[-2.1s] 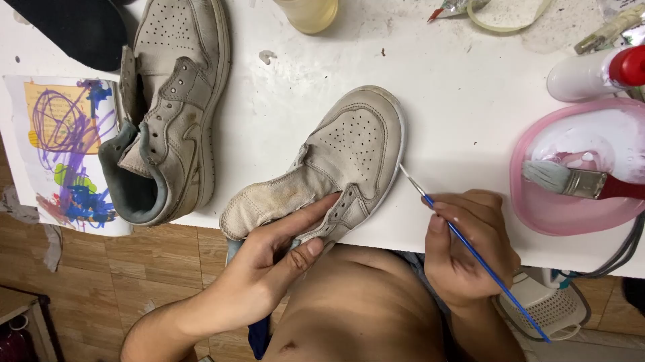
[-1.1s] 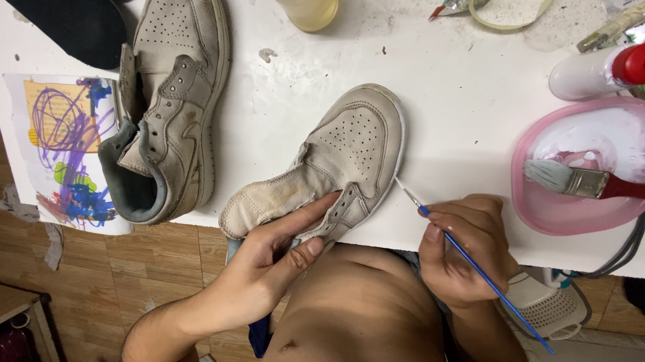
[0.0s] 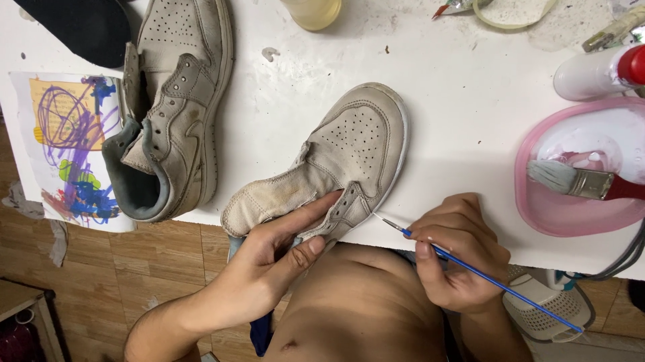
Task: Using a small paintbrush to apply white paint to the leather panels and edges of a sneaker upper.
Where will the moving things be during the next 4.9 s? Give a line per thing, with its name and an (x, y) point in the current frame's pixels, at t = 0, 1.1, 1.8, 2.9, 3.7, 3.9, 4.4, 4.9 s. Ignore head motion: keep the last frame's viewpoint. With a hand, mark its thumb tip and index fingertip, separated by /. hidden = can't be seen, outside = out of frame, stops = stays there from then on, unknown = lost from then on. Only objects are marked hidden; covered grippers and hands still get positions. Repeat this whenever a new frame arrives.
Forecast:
thin blue paintbrush: (477, 274) (473, 281) (472, 285) (629, 245) (484, 292) (461, 291) (447, 293) (451, 291)
right hand: (421, 238)/(420, 237) (425, 236)/(426, 235) (422, 246)/(422, 242) (601, 189)/(589, 185) (448, 268)/(450, 260) (422, 258)/(423, 251) (413, 252)/(408, 248) (414, 251)/(413, 248)

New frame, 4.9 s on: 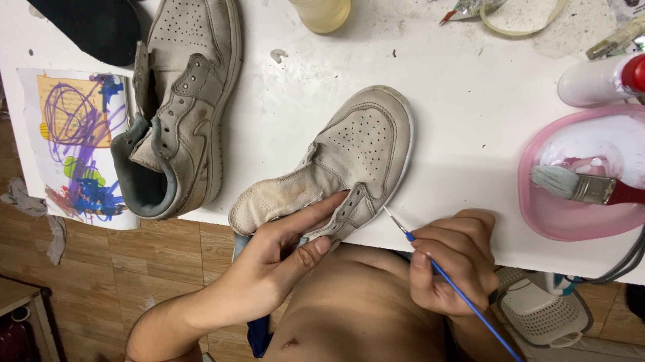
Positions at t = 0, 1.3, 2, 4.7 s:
beige sneaker with white-painted sole: (329, 189) (329, 190) (322, 202) (316, 237)
thin blue paintbrush: (458, 291) (456, 296) (508, 291) (473, 293)
left hand: (329, 243)/(344, 194) (330, 243)/(345, 194) (330, 244)/(342, 192) (420, 326)/(447, 320)
right hand: (420, 250)/(419, 247) (411, 255)/(409, 250) (462, 265)/(454, 253) (451, 299)/(440, 269)

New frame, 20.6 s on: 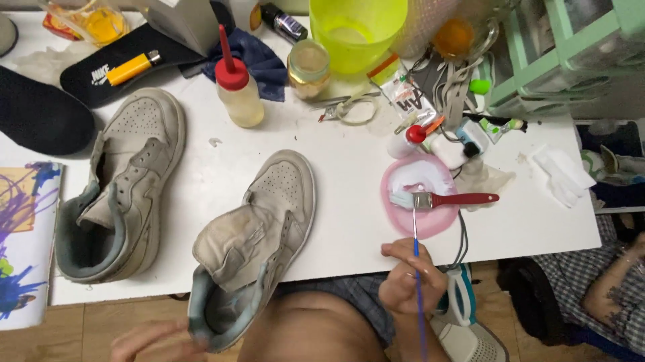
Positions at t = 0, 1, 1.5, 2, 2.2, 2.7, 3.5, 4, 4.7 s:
beige sneaker with white-painted sole: (254, 247) (275, 229) (297, 204) (291, 200) (296, 200) (290, 196) (290, 198) (282, 211) (284, 210)
thin blue paintbrush: (418, 282) (479, 180) (488, 181) (489, 185) (484, 188) (491, 190) (519, 207) (460, 256) (425, 267)
right hand: (410, 278)/(414, 257) (459, 169)/(461, 170) (465, 169)/(462, 173) (467, 170)/(459, 179) (459, 174)/(453, 182) (465, 177)/(457, 182) (491, 194)/(486, 195) (435, 249)/(429, 243) (404, 244)/(402, 239)

